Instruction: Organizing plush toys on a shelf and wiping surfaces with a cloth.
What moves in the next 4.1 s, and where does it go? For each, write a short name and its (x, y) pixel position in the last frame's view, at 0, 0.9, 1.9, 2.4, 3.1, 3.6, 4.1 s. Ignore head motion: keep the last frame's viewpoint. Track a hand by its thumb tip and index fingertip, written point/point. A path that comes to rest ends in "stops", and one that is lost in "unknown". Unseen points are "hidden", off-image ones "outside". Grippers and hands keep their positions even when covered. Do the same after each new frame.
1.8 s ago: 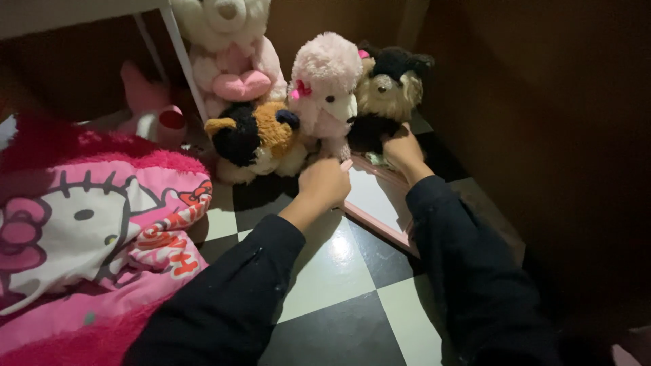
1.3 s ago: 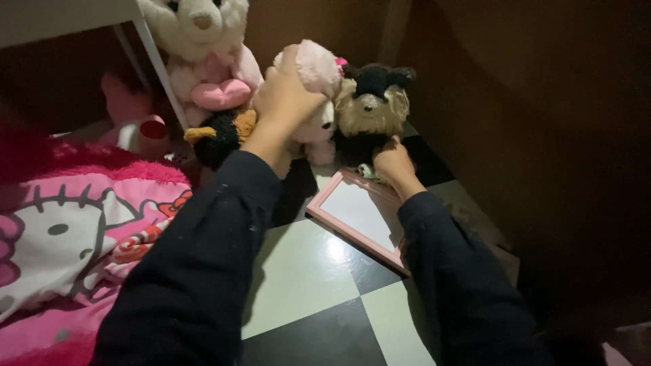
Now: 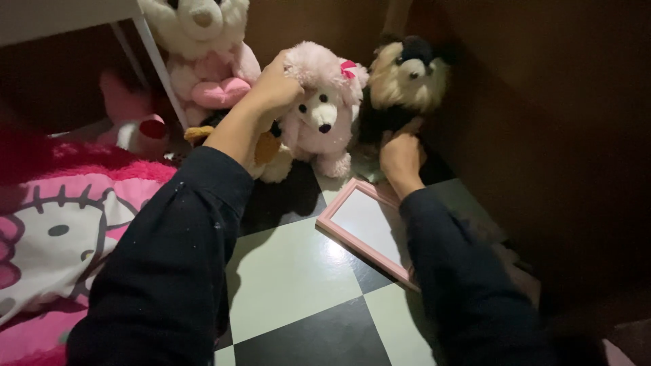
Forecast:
pink plush poodle: (319, 107) (305, 108) stops
black and tan plush dog: (405, 91) (378, 120) stops
pink LOVE photo frame: (405, 242) (405, 242) (367, 281) (359, 269) (311, 252) (318, 250) (319, 246)
pale green cleaning cloth: (370, 171) (387, 176) (281, 202) (370, 201) (287, 214) (250, 228) (248, 244)
left hand: (307, 91)/(306, 57) (325, 122)/(299, 87) (269, 256)/(261, 211) (277, 231)/(282, 223) (222, 236)/(232, 226) (240, 235)/(239, 226) (240, 239)/(237, 227)
right hand: (388, 130)/(418, 121) (383, 183)/(398, 176) (288, 211)/(289, 185) (385, 208)/(387, 193) (291, 237)/(292, 214) (268, 250)/(262, 236) (268, 265)/(263, 250)

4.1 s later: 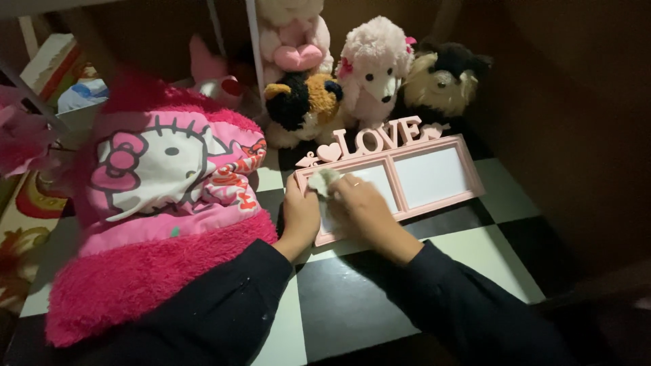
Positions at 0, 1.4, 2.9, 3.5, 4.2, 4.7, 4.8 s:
pink LOVE photo frame: (392, 183) (424, 191) (470, 218) stops
pale green cleaning cloth: (322, 183) (417, 130) (359, 169) (424, 141) (354, 182) (401, 130) (361, 126)
pink Hello Kitty pillow: (165, 195) (165, 195) (267, 230) (322, 215) (341, 204) (337, 216) (342, 215)
left hand: (311, 181)/(307, 173) (344, 199)/(316, 174) (354, 274)/(347, 256) (376, 266)/(375, 246) (288, 243)/(274, 188) (284, 245)/(268, 192) (285, 243)/(269, 197)
right hand: (337, 203)/(335, 189) (429, 149)/(432, 140) (377, 178)/(366, 167) (404, 161)/(399, 138) (320, 225)/(305, 211) (402, 138)/(403, 133) (373, 140)/(363, 118)

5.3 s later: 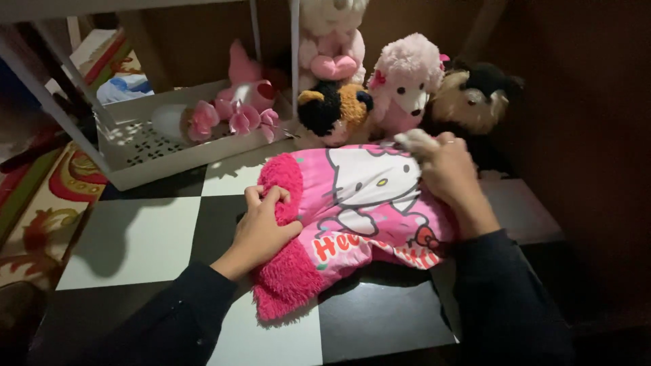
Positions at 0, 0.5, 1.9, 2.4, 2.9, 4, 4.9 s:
pale green cleaning cloth: (413, 142) (333, 189) hidden hidden hidden hidden (497, 175)
pink Hello Kitty pillow: (356, 219) (359, 210) (361, 212) (341, 227) (364, 216) (356, 220) outside
left hand: (297, 226)/(283, 202) (293, 224)/(277, 201) (266, 220)/(282, 176) (271, 214)/(279, 189) (277, 187)/(280, 175) (242, 214)/(260, 170) outside
right hand: (419, 159)/(407, 147) (328, 228)/(342, 205) (442, 197)/(447, 146) (447, 187)/(435, 165) (493, 159)/(489, 159) (457, 211)/(456, 162) outside

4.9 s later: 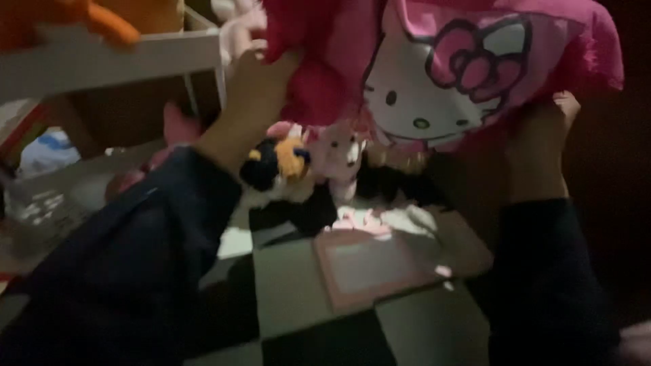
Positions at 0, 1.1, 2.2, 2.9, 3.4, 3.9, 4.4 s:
black and tan plush dog: (395, 171) (395, 171) (395, 171) (412, 145) (413, 135) (416, 128) (424, 113)
pink Hello Kitty pillow: (437, 66) (379, 81) (425, 81) (411, 79) (425, 90) (427, 81) (433, 63)
left hand: (295, 54)/(291, 41) (357, 85)/(357, 69) (402, 99)/(395, 81) (418, 160)/(433, 139) (413, 159)/(427, 140) (414, 164)/(425, 135) (431, 136)/(404, 96)
right hand: (542, 96)/(539, 100) (409, 109)/(410, 117) (469, 116)/(485, 89) (449, 70)/(465, 33) (465, 70)/(468, 66) (482, 44)/(484, 31) (499, 17)/outside

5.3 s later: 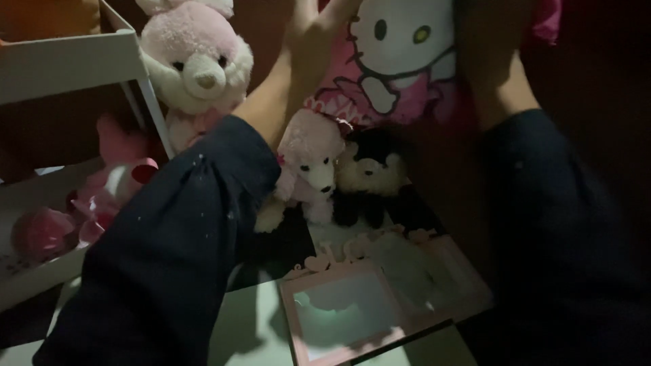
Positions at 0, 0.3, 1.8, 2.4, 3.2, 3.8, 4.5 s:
pale green cleaning cloth: (407, 268) (407, 268) (407, 268) (407, 268) (407, 268) (399, 297) (233, 313)
pink Hello Kitty pillow: (407, 56) (384, 82) (377, 86) (357, 86) (351, 86) (339, 109) (339, 109)
left hand: outside (362, 70)/(343, 37) (303, 31)/(306, 30) (313, 51)/(311, 25) (321, 109)/(320, 112) (250, 290)/(251, 284) (69, 336)/(73, 323)
right hand: (436, 30)/(446, 9) (420, 44)/(432, 29) (448, 60)/(442, 50) (422, 91)/(430, 56) (410, 140)/(401, 136) (395, 262)/(390, 252) (279, 272)/(275, 256)

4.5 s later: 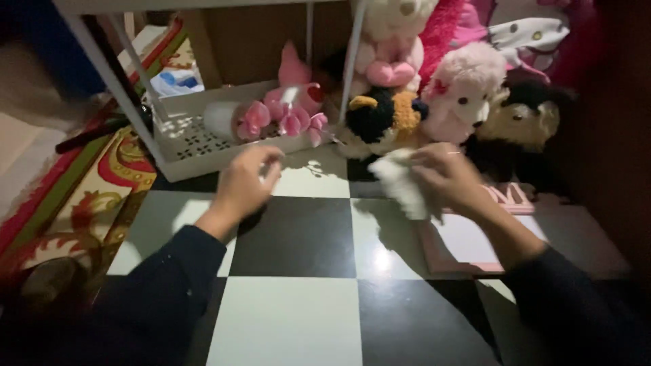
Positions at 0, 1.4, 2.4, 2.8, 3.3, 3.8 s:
pale green cleaning cloth: (402, 181) (276, 186) (275, 190) (275, 188) (275, 190) (276, 185)
pink artificial flowers in white pot: (254, 120) (256, 115) (212, 102) (200, 103) (196, 103) (210, 99)
left hand: (280, 169)/(282, 161) (257, 130)/(226, 95) (236, 134)/(215, 115) (231, 120)/(221, 119) (221, 119)/(191, 116) (225, 126)/(217, 116)
right hand: (418, 173)/(416, 159) (279, 217)/(273, 185) stops

